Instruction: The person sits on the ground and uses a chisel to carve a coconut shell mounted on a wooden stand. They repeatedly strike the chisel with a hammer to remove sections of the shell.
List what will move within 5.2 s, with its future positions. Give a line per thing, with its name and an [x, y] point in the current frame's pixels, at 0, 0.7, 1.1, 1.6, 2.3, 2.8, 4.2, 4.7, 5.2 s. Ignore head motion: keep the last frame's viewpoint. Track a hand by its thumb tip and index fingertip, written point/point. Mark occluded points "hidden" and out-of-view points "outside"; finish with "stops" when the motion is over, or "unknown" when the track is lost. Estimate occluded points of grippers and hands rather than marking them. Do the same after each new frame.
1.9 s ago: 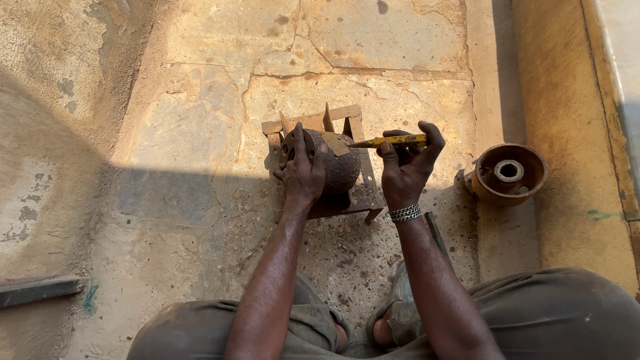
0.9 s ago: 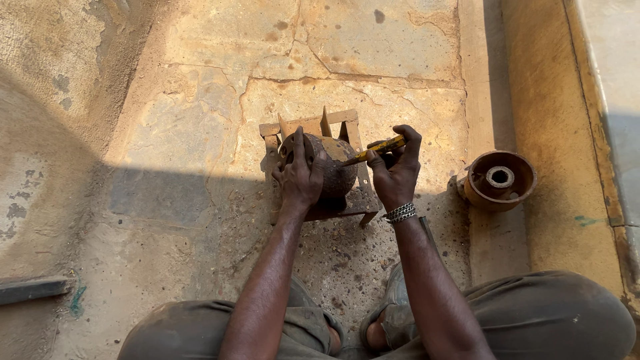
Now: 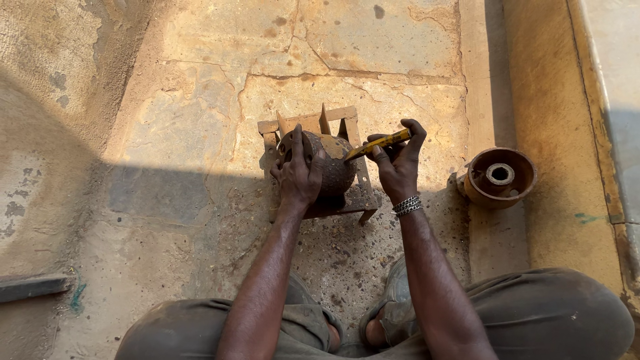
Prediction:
yellow metal chisel: [379, 145] [382, 141] [377, 140] [384, 139] [367, 145] [374, 138] [392, 138] [396, 138] [389, 146]
left hand: [320, 149]/[292, 122] [320, 151]/[293, 125] [321, 153]/[293, 126] [321, 152]/[292, 125] [322, 152]/[293, 124] [321, 153]/[293, 127] [320, 163]/[299, 127] stops
right hand: [376, 144]/[398, 120] [375, 136]/[402, 117] [380, 135]/[408, 119] [380, 137]/[417, 123] [361, 142]/[393, 120] [374, 135]/[409, 120] [390, 135]/[421, 123] [393, 138]/[423, 127] [383, 141]/[412, 128]

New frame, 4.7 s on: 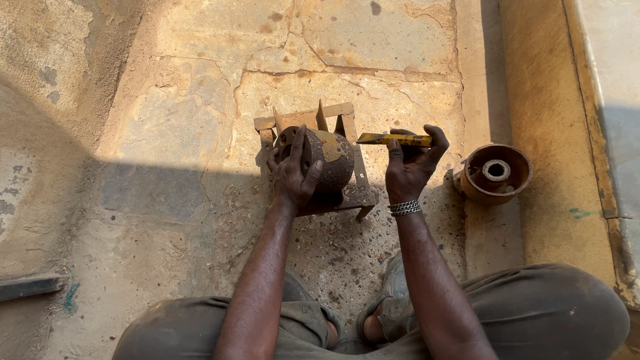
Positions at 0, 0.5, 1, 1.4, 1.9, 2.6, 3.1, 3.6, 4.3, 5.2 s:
yellow metal chisel: [395, 139] [387, 147] [378, 149] [395, 141] [380, 145] [396, 138] [391, 139] [383, 140] [371, 149] [374, 146]
left hand: [318, 161]/[298, 126] [319, 159]/[298, 123] [320, 160]/[299, 124] [319, 159]/[298, 123] [321, 160]/[300, 123] [319, 163]/[298, 126] [321, 168]/[303, 127] [321, 169]/[303, 128] [316, 156]/[296, 123] [303, 150]/[294, 121]
right hand: [391, 139]/[422, 129] [382, 142]/[411, 130] [378, 143]/[406, 130] [389, 138]/[420, 126] [380, 144]/[407, 126] [396, 138]/[427, 124] [388, 136]/[415, 119] [380, 140]/[403, 120] [366, 147]/[379, 140] [377, 140]/[378, 138]

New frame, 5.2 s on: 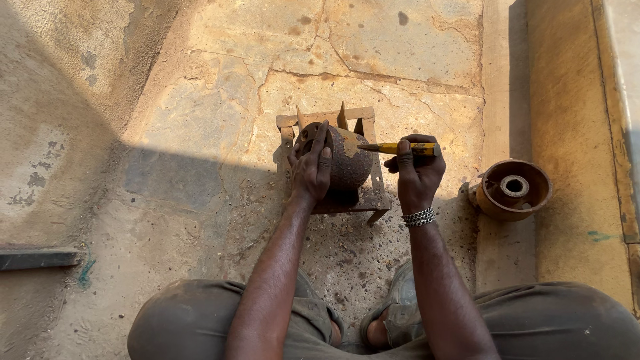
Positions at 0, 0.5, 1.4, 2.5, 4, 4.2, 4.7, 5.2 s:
yellow metal chisel: [398, 148] [392, 154] [401, 148] [395, 151] [390, 155] [388, 158] [390, 154] [385, 159]
left hand: [327, 147]/[320, 119] [327, 147]/[321, 119] [328, 148]/[323, 120] [326, 147]/[321, 119] [321, 134]/[314, 112] stops
right hand: [402, 142]/[403, 141] [390, 143]/[394, 145] [409, 140]/[409, 143] [396, 142]/[397, 144] [386, 152]/[389, 150] [388, 149]/[386, 156] [401, 145]/[388, 158] [396, 149]/[385, 160]

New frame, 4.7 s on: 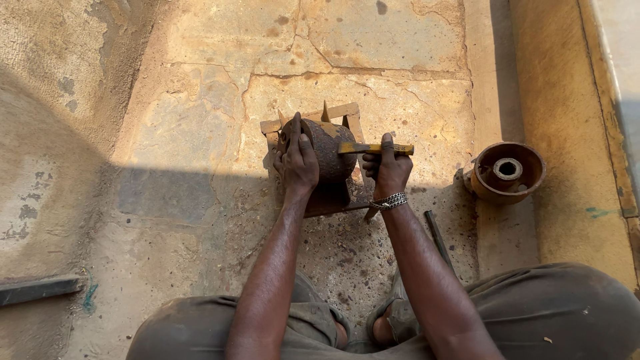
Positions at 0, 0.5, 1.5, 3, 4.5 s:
left hand: [303, 136]/[295, 115] [302, 135]/[292, 113] [308, 139]/[291, 117] [319, 160]/[305, 127] [320, 162]/[307, 127]
right hand: [386, 139]/[376, 153] [381, 143]/[372, 155] [391, 144]/[376, 155] [375, 138]/[379, 133] [373, 141]/[377, 142]

